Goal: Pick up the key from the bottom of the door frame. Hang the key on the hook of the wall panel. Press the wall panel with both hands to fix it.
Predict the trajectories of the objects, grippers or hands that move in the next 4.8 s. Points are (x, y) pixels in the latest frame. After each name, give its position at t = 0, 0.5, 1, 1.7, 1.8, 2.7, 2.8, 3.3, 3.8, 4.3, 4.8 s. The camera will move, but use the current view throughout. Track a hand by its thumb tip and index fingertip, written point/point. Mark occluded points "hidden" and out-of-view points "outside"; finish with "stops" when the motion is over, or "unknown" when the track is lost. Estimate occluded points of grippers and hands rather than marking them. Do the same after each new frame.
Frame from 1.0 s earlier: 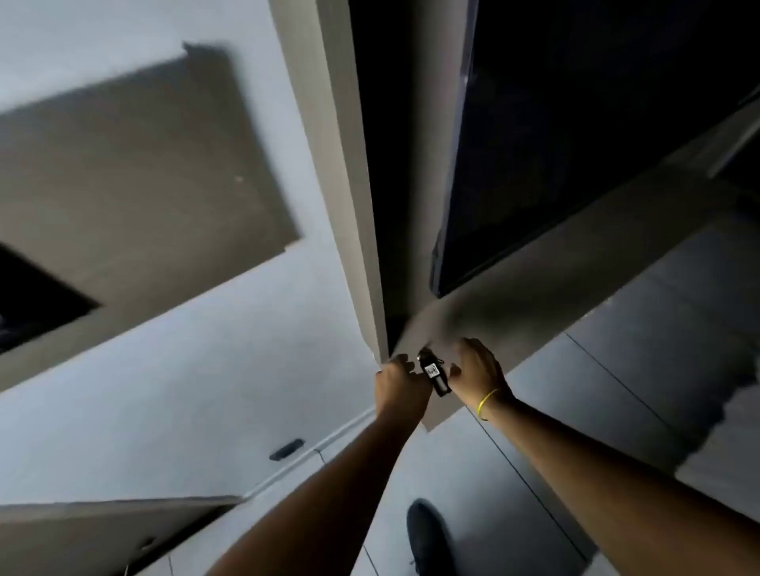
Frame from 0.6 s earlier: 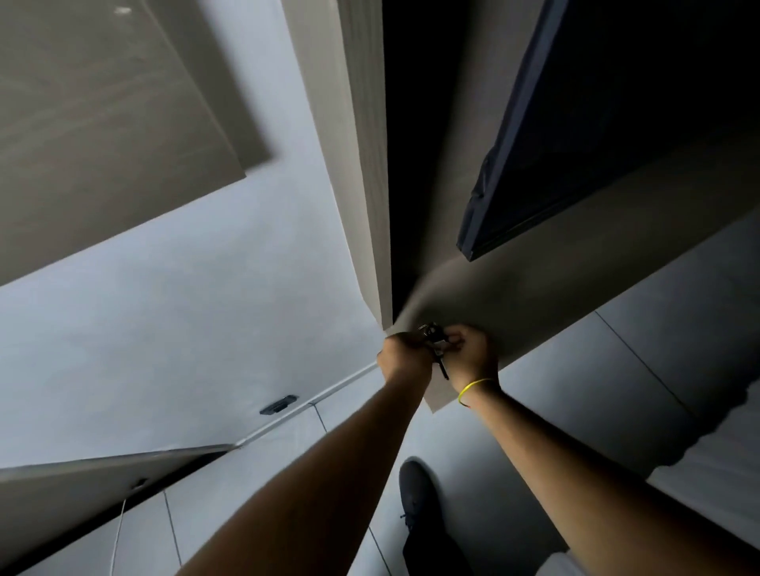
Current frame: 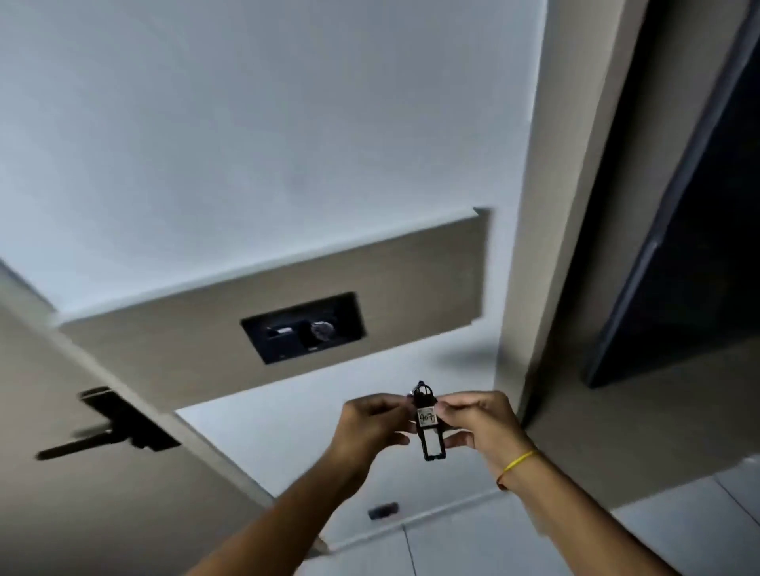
keys with black fob and white label: (427, 419) (198, 239) (207, 247) (216, 278) (221, 284) (243, 314) stops
left hand: (409, 413)/(415, 414) (171, 236)/(184, 240) (177, 241)/(188, 242) (195, 282)/(197, 271) (199, 289)/(204, 279) (214, 321)/(228, 322) (209, 322)/(226, 324) (86, 335)/(67, 283) (102, 338)/(71, 287) (112, 341)/(72, 290) (111, 346)/(75, 292)
right hand: (436, 409)/(429, 406) (204, 232)/(197, 220) (218, 238)/(220, 225) (237, 276)/(224, 273) (241, 286)/(233, 281) (268, 316)/(262, 313) (266, 314)/(262, 311) (351, 258)/(348, 218) (351, 265)/(349, 210) (350, 269)/(350, 211) (354, 275)/(351, 214)

